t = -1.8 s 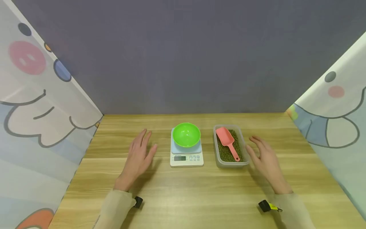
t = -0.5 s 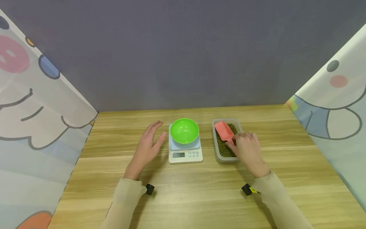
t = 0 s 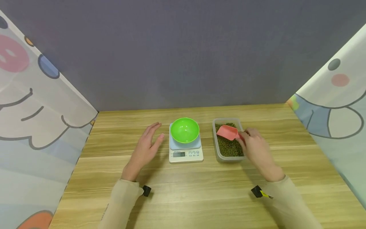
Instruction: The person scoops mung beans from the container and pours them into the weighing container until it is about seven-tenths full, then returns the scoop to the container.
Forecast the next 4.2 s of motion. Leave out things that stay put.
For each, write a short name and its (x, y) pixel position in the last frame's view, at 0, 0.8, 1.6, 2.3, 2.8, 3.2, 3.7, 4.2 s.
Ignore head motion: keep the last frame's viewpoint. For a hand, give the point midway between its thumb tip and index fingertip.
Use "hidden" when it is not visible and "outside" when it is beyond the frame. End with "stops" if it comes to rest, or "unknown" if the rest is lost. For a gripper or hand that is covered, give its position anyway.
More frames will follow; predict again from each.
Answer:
pink plastic scoop: (230, 134) (238, 139) (231, 140) (234, 138) (235, 137) (236, 134) (230, 126) (206, 124)
left hand: (160, 130) (160, 133) (161, 132) (161, 132) (162, 131) (162, 130) (164, 126) (169, 123)
right hand: (240, 139) (249, 144) (240, 144) (245, 144) (246, 143) (248, 140) (241, 131) (216, 126)

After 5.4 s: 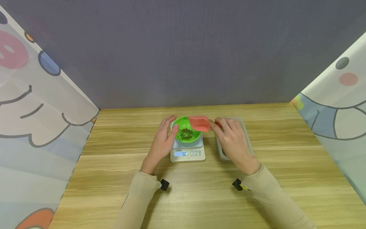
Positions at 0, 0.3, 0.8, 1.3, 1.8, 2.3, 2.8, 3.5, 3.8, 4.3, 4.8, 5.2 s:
pink plastic scoop: (202, 124) (204, 124) (218, 126) (234, 131) (240, 136) (240, 143) (237, 143) (233, 141) (233, 140) (235, 140) stops
left hand: (175, 120) (175, 121) (170, 124) (164, 129) (161, 132) (159, 134) (161, 135) (163, 134) unknown
right hand: (213, 124) (214, 126) (229, 128) (245, 134) (251, 139) (252, 147) (246, 148) (241, 147) (241, 145) (245, 146) (246, 145) (248, 145)

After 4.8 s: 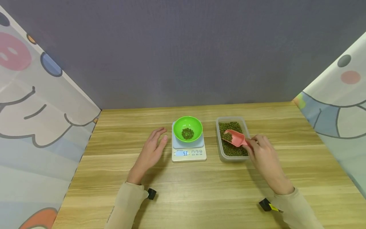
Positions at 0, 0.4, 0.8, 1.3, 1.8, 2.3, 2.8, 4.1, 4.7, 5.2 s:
pink plastic scoop: (237, 139) (237, 138) (239, 136) (235, 130) (221, 127) (208, 128) (207, 128) (210, 129) (223, 130) (236, 132)
right hand: (248, 145) (249, 145) (251, 143) (248, 136) (232, 132) (218, 130) (215, 128) (219, 131) (234, 132) (247, 135)

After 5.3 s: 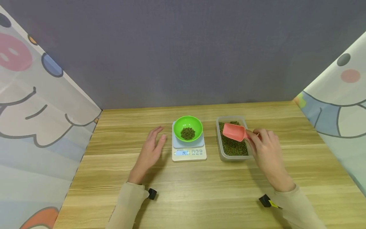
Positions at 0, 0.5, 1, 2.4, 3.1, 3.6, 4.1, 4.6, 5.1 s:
pink plastic scoop: (237, 132) (240, 137) (237, 139) (234, 136) (236, 136) (237, 135) (238, 133) (235, 127) (218, 126)
right hand: (248, 136) (252, 141) (248, 143) (244, 141) (248, 142) (248, 142) (249, 140) (247, 134) (229, 130)

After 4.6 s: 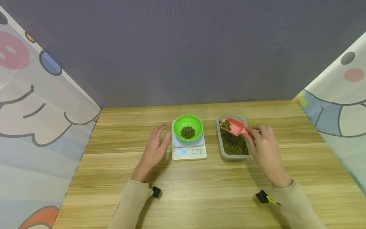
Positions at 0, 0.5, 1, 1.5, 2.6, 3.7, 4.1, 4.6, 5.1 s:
pink plastic scoop: (236, 127) (219, 125) (206, 125) (204, 124) (232, 129) (243, 143) (238, 139) (235, 137) (234, 136)
right hand: (247, 133) (230, 129) (216, 127) (214, 125) (243, 134) (253, 146) (249, 145) (244, 144) (243, 144)

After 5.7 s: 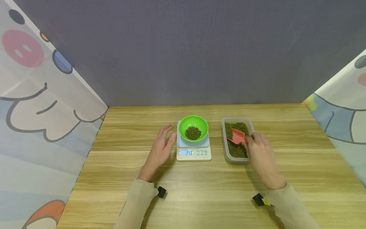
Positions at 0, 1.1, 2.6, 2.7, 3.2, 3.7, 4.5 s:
pink plastic scoop: (238, 137) (240, 137) (243, 130) (243, 129) (236, 126) (223, 126) (214, 126)
right hand: (248, 142) (251, 143) (255, 138) (255, 136) (248, 133) (234, 132) (224, 129)

